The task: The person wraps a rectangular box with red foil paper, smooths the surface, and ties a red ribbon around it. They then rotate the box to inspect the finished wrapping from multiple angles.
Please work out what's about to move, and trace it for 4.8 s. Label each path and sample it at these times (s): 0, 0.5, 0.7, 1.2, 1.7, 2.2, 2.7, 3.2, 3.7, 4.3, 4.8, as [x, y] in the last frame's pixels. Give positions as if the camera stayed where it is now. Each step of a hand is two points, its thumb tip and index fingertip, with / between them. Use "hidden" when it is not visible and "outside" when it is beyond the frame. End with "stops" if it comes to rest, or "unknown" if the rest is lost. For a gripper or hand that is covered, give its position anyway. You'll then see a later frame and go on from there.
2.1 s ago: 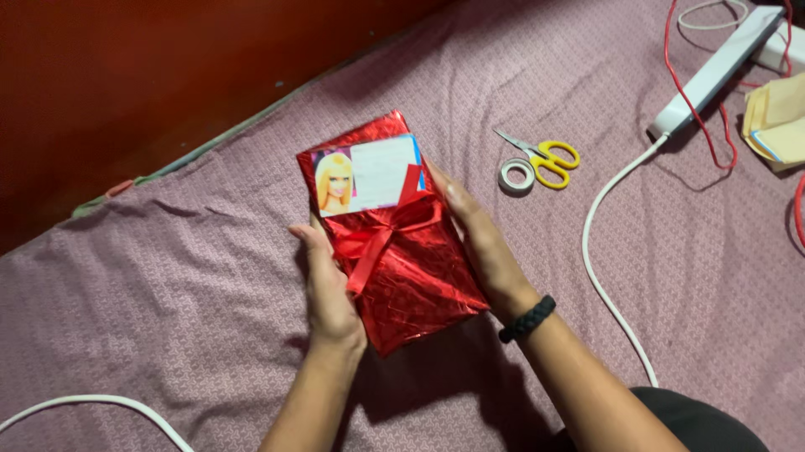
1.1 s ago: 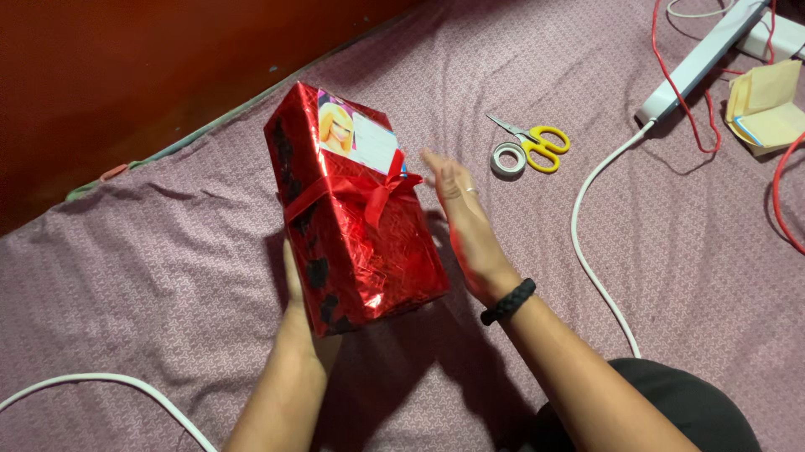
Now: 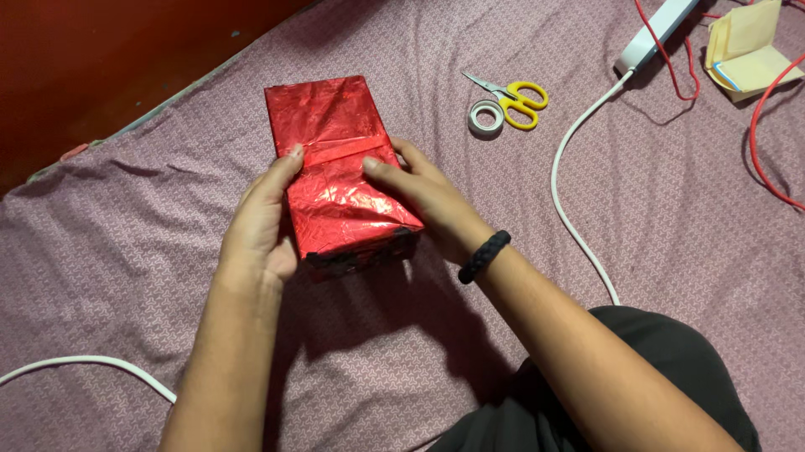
red foil-wrapped gift box with ribbon and tag: [342, 173] [330, 162] [319, 160] [342, 143] [341, 148] [336, 137] [342, 165] [341, 181] [350, 154] [343, 154] [321, 164]
left hand: [297, 151]/[317, 148] [290, 141]/[302, 137] [300, 151]/[267, 162] [323, 152]/[310, 132] [241, 144]/[295, 141] [298, 171]/[311, 124] [306, 168]/[270, 94] [318, 185]/[285, 109] [269, 129]/[303, 103] [244, 126]/[316, 113] [163, 163]/[285, 126]
right hand: [369, 160]/[367, 141] [326, 247]/[353, 142] [318, 264]/[337, 168] [323, 247]/[384, 122] [394, 153]/[363, 118] [388, 165]/[380, 142] [385, 162]/[385, 108] [410, 167]/[388, 104] [440, 120]/[392, 136] [441, 108]/[385, 104] [369, 146]/[381, 48]

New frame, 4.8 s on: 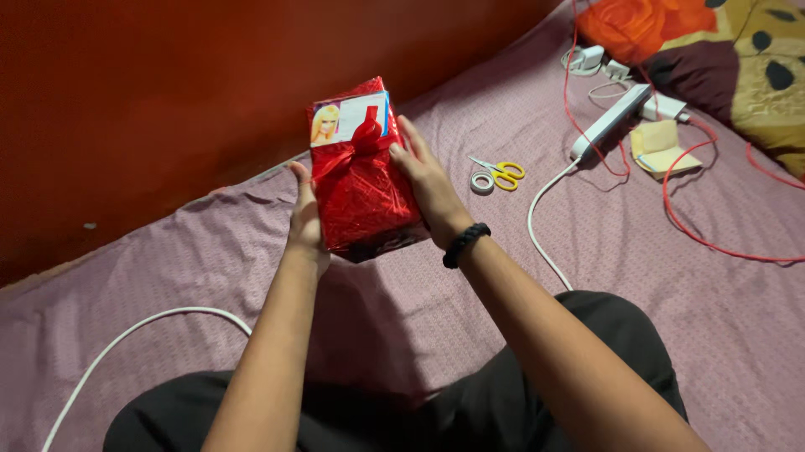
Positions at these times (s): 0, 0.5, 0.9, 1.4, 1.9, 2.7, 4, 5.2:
red foil-wrapped gift box with ribbon and tag: [366, 171] [305, 211] [321, 229] [383, 157] [383, 89] [392, 96] [386, 94] [390, 108]
left hand: [289, 168]/[344, 162] [288, 197]/[344, 183] [316, 250]/[344, 229] [257, 144]/[294, 152] [338, 66]/[350, 76] [347, 64]/[360, 80] [355, 39]/[379, 48] [312, 58]/[337, 73]
right hand: [393, 144]/[398, 116] [309, 231]/[343, 148] [306, 296]/[328, 236] [423, 158]/[427, 141] [455, 64]/[422, 78] [430, 99]/[421, 92] [416, 83]/[394, 110] [417, 97]/[399, 114]

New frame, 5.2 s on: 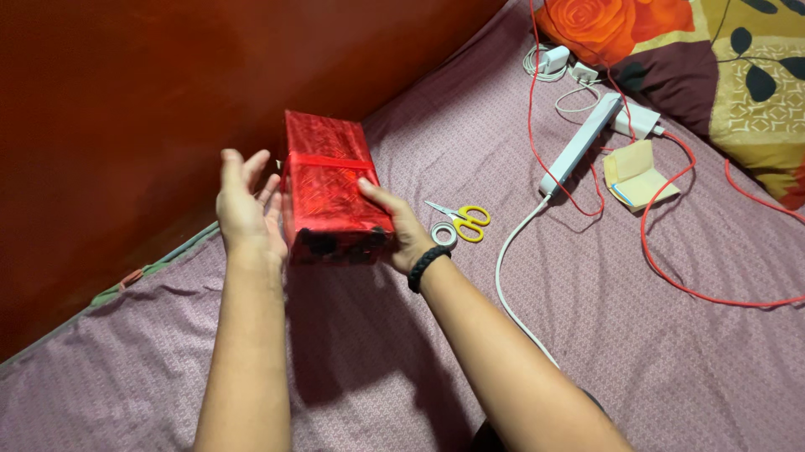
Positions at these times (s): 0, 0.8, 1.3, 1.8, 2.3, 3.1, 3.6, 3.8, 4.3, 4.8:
red foil-wrapped gift box with ribbon and tag: [335, 188] [335, 194] [318, 183] [352, 234] [350, 223] [357, 245] [357, 235] [356, 231] [304, 234] [280, 257]
left hand: [222, 151]/[264, 150] [288, 200]/[321, 174] [316, 163]/[333, 158] [278, 206]/[311, 234] [250, 229]/[291, 233] [242, 175]/[280, 179] [158, 159]/[269, 135] [154, 152]/[274, 123] [178, 197]/[266, 207] [222, 294]/[299, 266]
right hand: [365, 180]/[348, 186] [355, 223]/[372, 141] [347, 291]/[362, 184] [324, 235]/[361, 107] [381, 168]/[408, 128] [457, 208]/[405, 219] [455, 223]/[388, 237] [452, 235]/[382, 244] [445, 147]/[401, 157] [403, 138]/[378, 139]

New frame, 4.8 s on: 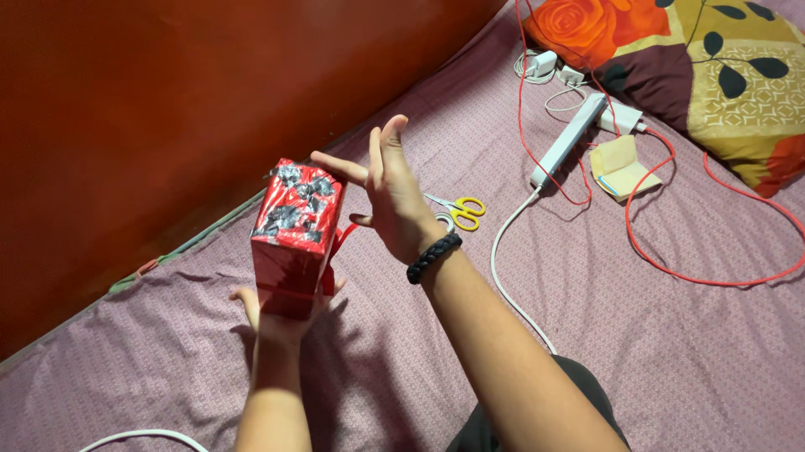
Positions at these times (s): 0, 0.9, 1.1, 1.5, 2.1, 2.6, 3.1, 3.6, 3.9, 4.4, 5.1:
red foil-wrapped gift box with ribbon and tag: [297, 239] [379, 215] [353, 229] [352, 251] [338, 240] [338, 240] [346, 230] [348, 230] [369, 223] [437, 182] [361, 218]
left hand: [241, 279]/[310, 255] [250, 169]/[310, 203] [270, 170]/[296, 209] [289, 173]/[306, 224] [347, 223]/[310, 203] [348, 233]/[314, 215] [291, 231]/[301, 216] [295, 225]/[309, 211] [291, 220]/[331, 191] [337, 126]/[415, 148] [301, 206]/[334, 194]
right hand: [405, 121]/[383, 132] [462, 173]/[414, 201] [425, 195]/[399, 225] [407, 250]/[385, 293] [352, 240]/[350, 201] [350, 241]/[352, 200] [385, 211]/[372, 202] [379, 218]/[375, 204] [397, 228]/[397, 196] [488, 196]/[473, 192] [408, 200]/[380, 204]

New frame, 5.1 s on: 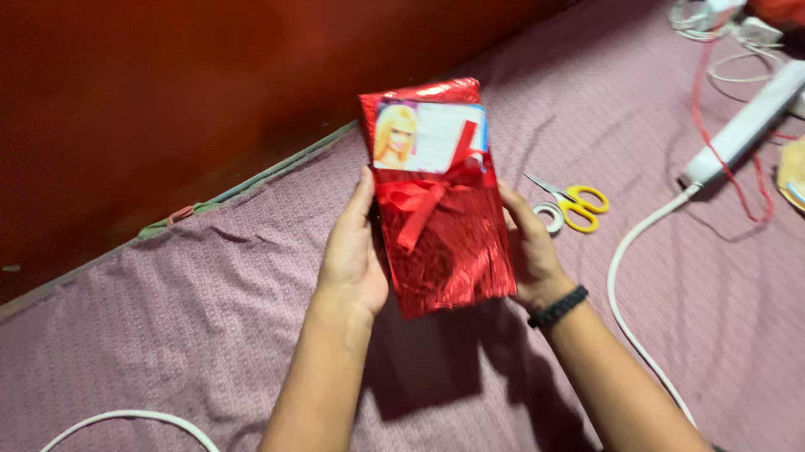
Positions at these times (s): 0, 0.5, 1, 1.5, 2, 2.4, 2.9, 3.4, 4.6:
red foil-wrapped gift box with ribbon and tag: [436, 198] [414, 171] [391, 137] [406, 154] [388, 166] [409, 176] [396, 178] [393, 146] [373, 160]
left hand: [365, 169]/[407, 160] [356, 149]/[382, 151] [366, 152]/[364, 137] [365, 162]/[361, 145] [367, 181]/[364, 166] [376, 186]/[381, 169] [343, 158]/[384, 157] [358, 151]/[359, 165] [366, 152]/[355, 153]
right hand: [503, 188]/[461, 183] [452, 168]/[437, 170] [443, 163]/[442, 151] [390, 211]/[472, 139] [415, 195]/[463, 145] [464, 158]/[447, 193] [423, 180]/[445, 163] [371, 243]/[437, 149] [418, 190]/[432, 167]

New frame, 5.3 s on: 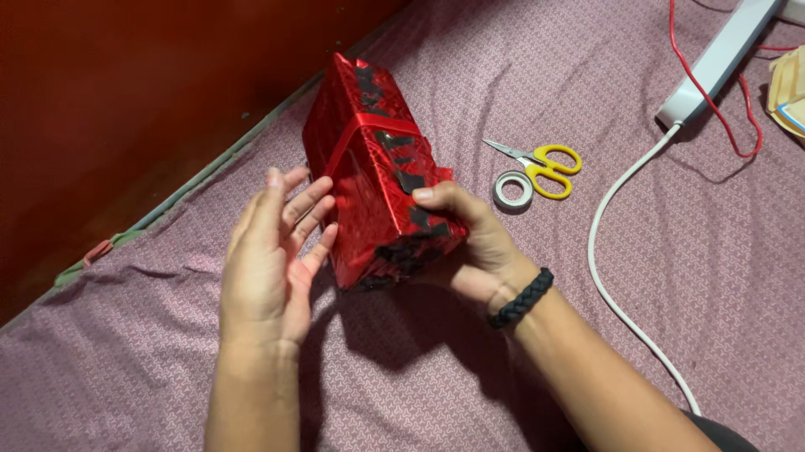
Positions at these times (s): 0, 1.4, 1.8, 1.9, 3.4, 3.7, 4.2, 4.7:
red foil-wrapped gift box with ribbon and tag: [377, 173] [356, 184] [330, 171] [302, 160] [368, 208] [397, 168] [319, 199] [339, 198]
left hand: [271, 176]/[304, 171] [263, 178]/[317, 163] [200, 184]/[297, 158] [187, 189]/[297, 156] [219, 183]/[311, 180] [195, 176]/[297, 158] [192, 177]/[288, 178] [241, 204]/[276, 157]
right hand: [422, 194]/[388, 190] [396, 199]/[417, 158] [398, 242]/[389, 159] [397, 246]/[392, 145] [431, 170]/[405, 169] [446, 185]/[403, 199] [391, 220]/[395, 164] [429, 207]/[403, 125]

